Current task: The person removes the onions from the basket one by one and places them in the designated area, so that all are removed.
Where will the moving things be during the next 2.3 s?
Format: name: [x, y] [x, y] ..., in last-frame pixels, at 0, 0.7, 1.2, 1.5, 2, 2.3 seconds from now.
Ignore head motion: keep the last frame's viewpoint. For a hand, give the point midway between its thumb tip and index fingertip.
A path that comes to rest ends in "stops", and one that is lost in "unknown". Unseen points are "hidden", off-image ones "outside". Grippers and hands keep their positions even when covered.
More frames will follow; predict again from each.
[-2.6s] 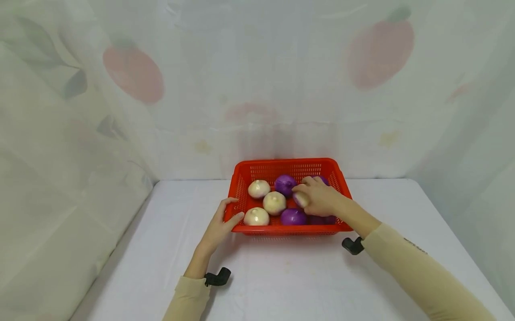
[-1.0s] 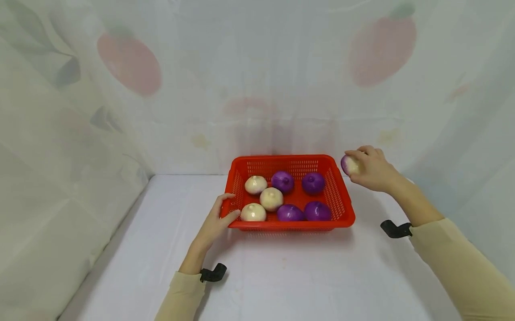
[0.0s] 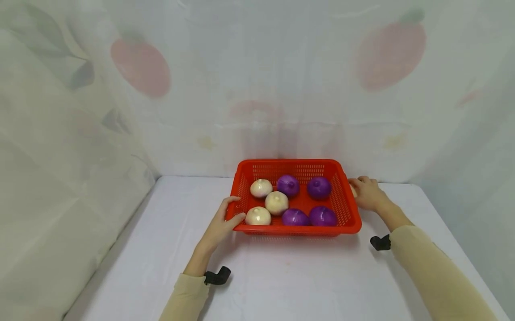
right hand: [344, 188] [354, 179] [348, 170] [341, 172] [321, 177] [305, 181]

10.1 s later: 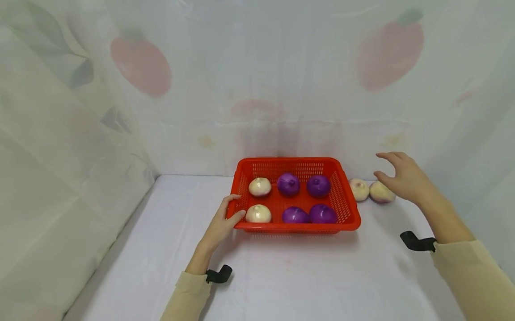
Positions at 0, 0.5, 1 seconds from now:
right hand: [372, 164] [352, 167] [321, 177]

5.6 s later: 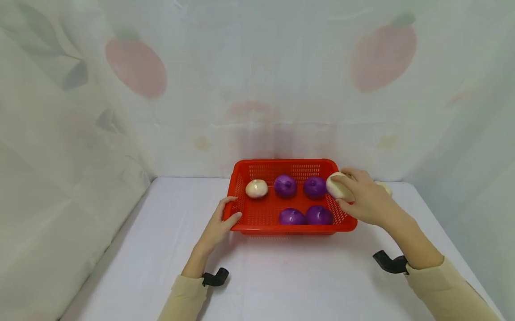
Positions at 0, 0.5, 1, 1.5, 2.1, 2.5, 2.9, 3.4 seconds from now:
white onion with purple tinge: [340, 186] [369, 194] [380, 205] [382, 212] [385, 214] [385, 214] [385, 214] hidden
right hand: [332, 191] [361, 195] [369, 204] [371, 209] [373, 198] [350, 187] [324, 183] [296, 178]

